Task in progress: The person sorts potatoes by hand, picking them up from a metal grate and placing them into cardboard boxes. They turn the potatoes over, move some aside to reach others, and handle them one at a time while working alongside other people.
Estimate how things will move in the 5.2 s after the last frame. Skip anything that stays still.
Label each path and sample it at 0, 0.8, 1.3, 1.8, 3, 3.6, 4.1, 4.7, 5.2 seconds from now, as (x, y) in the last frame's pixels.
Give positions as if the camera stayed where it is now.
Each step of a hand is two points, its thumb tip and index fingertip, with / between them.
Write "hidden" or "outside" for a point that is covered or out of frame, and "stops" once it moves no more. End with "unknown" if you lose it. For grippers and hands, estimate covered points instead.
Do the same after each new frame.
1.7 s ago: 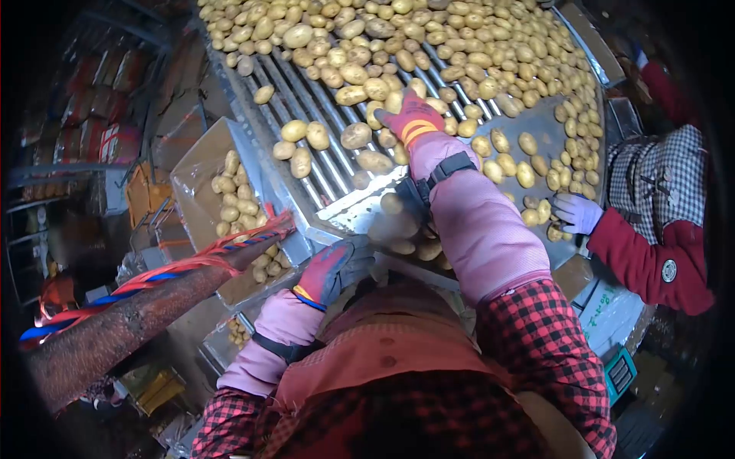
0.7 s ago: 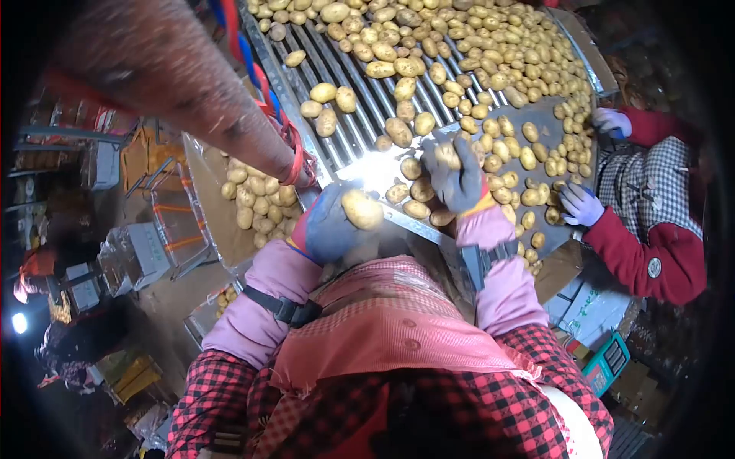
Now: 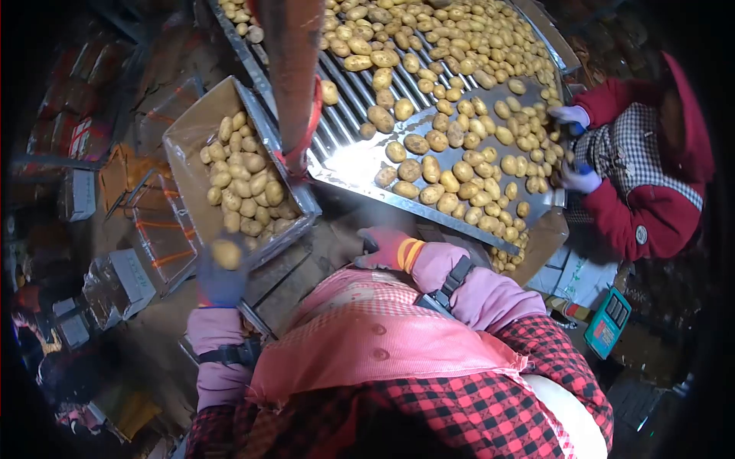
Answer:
left hand: (208, 251)/(217, 236) (236, 203)/(260, 204) (382, 155)/(392, 163) (427, 170)/(441, 183) (241, 279)/(238, 261) (238, 288)/(242, 266) (411, 161)/(389, 130) (461, 163)/(463, 148) (403, 183)/(399, 154)
right hand: (356, 257)/(356, 235) (437, 205)/(443, 185) (515, 182)/(512, 160) (484, 178)/(487, 167) (331, 207)/(309, 192) (288, 255)/(270, 230) (478, 299)/(488, 285) (470, 308)/(475, 299) (428, 210)/(430, 182)

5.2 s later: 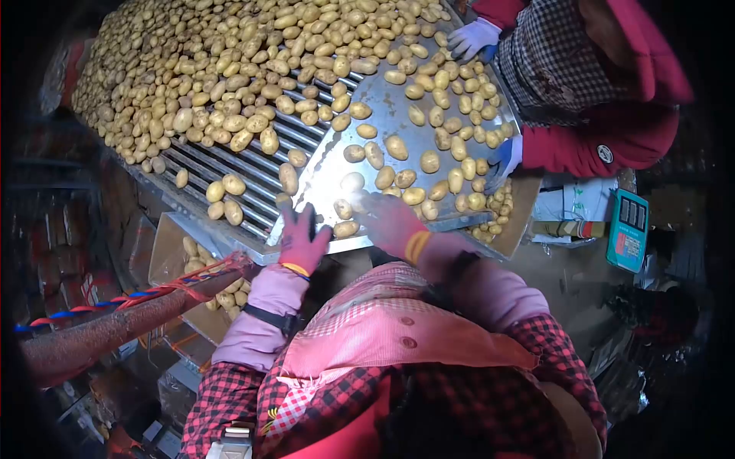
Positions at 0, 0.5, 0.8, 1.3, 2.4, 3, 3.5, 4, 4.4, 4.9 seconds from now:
large blemished potato: hidden hidden hidden hidden (342, 228) (263, 318) (230, 321) hidden hidden hidden
long brownish potato: (288, 178) (307, 153) (361, 207) stops
left hand: (327, 233)/(311, 207) (319, 174)/(306, 153) (292, 210)/(283, 190) (284, 218)/(270, 197) (341, 264)/(325, 230) (282, 341)/(246, 300) (216, 334)/(244, 319) (158, 306)/(157, 290) (285, 276)/(295, 259) (267, 192)/(249, 178)
right hand: (369, 236)/(357, 211) (427, 240)/(419, 220) (459, 236)/(460, 216) (447, 191)/(455, 165) (361, 245)/(332, 200) (273, 334)/(248, 292) (271, 299)/(263, 286) (336, 288)/(331, 273) (400, 243)/(397, 235) (394, 211)/(387, 200)

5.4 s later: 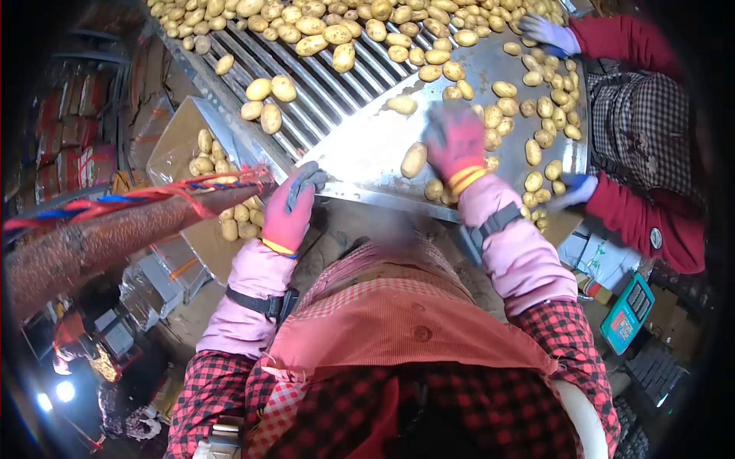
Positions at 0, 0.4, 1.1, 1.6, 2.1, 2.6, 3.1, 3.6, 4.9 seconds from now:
long brownish potato: (413, 160) (413, 160) (413, 160) (413, 160) (418, 80) hidden hidden hidden hidden
left hand: (311, 186)/(314, 168) (304, 228)/(307, 208) (272, 259)/(272, 239) (316, 198)/(315, 172) (323, 139)/(312, 110) (322, 142)/(312, 116) (319, 146)/(309, 118) (317, 155)/(308, 131) (321, 146)/(312, 122)
right hand: (428, 132)/(431, 115) (392, 172)/(395, 158) (310, 168)/(307, 159) (402, 210)/(403, 189) (425, 46)/(436, 19) (377, 98)/(376, 80) (368, 21)/(366, 6) outside (472, 44)/(498, 23)

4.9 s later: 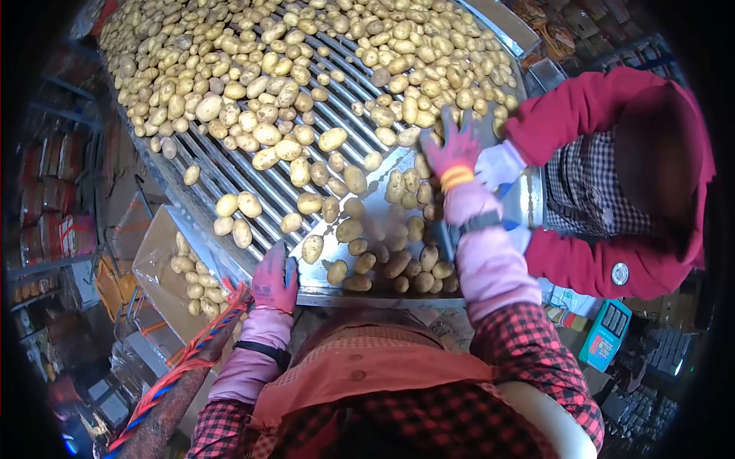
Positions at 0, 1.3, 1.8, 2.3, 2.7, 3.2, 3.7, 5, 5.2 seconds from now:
pair of small yellow potatoes: hidden hidden hidden hidden (320, 307) (272, 353) (273, 374) hidden hidden
small yellow potato: hidden hidden hidden hidden hidden (391, 312) (291, 341) hidden hidden
pair of yellow potatoes: hidden hidden hidden hidden hidden hidden hidden (351, 299) (306, 356)
left hand: (292, 264)/(280, 243) (293, 265)/(280, 242) (294, 263)/(280, 244) (308, 273)/(305, 254) (300, 282)/(336, 282) (249, 334)/(273, 325) (269, 368)/(282, 340) (251, 342)/(270, 333) (224, 362)/(234, 350)
right hand: (423, 136)/(447, 108) (360, 124)/(359, 101) (459, 148)/(470, 139) (398, 218)/(409, 198) (367, 300)/(362, 277) (387, 317)/(381, 295) (293, 353)/(287, 330) (349, 315)/(350, 272) (298, 342)/(282, 328)

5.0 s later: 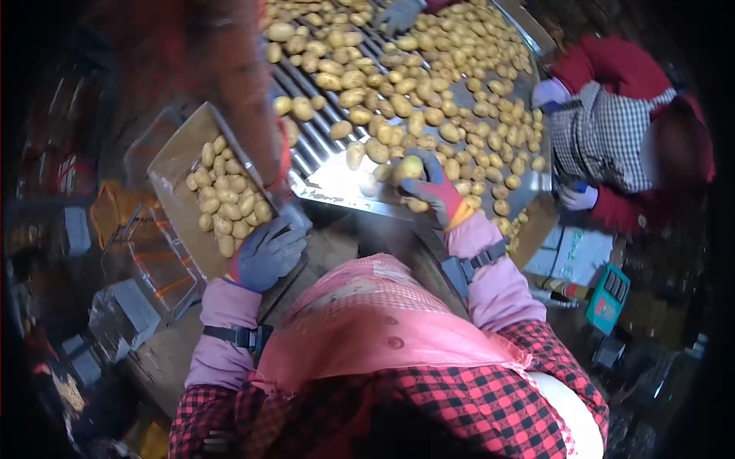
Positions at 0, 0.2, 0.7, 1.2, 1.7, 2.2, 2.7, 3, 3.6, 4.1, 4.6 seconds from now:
pair of yellow potatoes: (409, 174) (360, 224) hidden hidden hidden hidden hidden hidden hidden hidden hidden
handful of small potatoes: hidden hidden hidden hidden hidden hidden (431, 146) (398, 163) (372, 173) (377, 171) (381, 158)
left hand: (284, 228)/(306, 223) (241, 256)/(257, 243) (227, 364)/(226, 346) (271, 244)/(294, 224) (391, 155)/(399, 124) (371, 188)/(376, 161) (424, 138)/(431, 147) (391, 144)/(413, 149) (368, 154)/(385, 156) (382, 151)/(390, 138) (376, 139)/(385, 135)
right hand: (410, 183)/(408, 155) (363, 194)/(336, 194) (85, 245)/(93, 262) (381, 228)/(369, 225) (468, 237)/(463, 227) (481, 153)/(477, 133) (435, 159)/(434, 136) (429, 91)/(434, 71) (450, 94)/(448, 81) (440, 90)/(439, 83) (414, 65)/(410, 58)

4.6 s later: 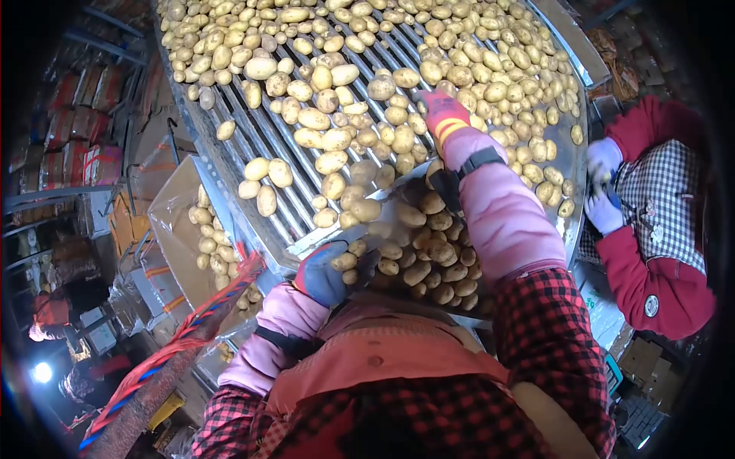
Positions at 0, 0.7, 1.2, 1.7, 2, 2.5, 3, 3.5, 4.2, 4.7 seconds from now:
handful of small potatoes: (347, 263) (371, 252) (331, 247) (320, 244) (314, 244) (313, 245) (319, 238) (320, 237) (313, 239) (292, 245)
left hand: (342, 241)/(359, 227) (382, 242)/(399, 225) (336, 232)/(350, 223) (346, 240)/(346, 220) (331, 236)/(340, 241) (328, 243)/(330, 245) (334, 237)/(336, 212) (343, 237)/(344, 215) (291, 211)/(325, 209) (280, 223)/(292, 220)
right hand: (425, 108)/(421, 96) (400, 193)/(402, 172) (386, 127)/(376, 114) (362, 224)/(360, 205) (368, 160)/(367, 117) (350, 154)/(347, 122) (376, 163)/(376, 136) (341, 242)/(339, 223) (344, 219)/(347, 202) (334, 116)/(331, 105)

